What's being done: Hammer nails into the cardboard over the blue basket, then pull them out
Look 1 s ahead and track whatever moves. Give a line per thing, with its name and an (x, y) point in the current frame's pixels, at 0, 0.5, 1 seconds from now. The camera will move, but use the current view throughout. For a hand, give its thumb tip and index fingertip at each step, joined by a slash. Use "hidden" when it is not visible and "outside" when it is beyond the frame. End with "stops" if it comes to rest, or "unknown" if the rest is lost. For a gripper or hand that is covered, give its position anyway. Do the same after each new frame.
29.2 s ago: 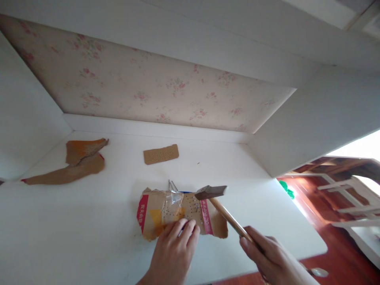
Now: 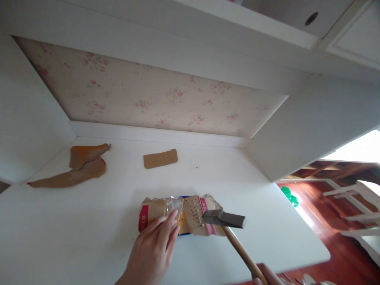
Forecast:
left hand: (178, 229)/(179, 212) (173, 228)/(177, 213) (183, 249)/(189, 246)

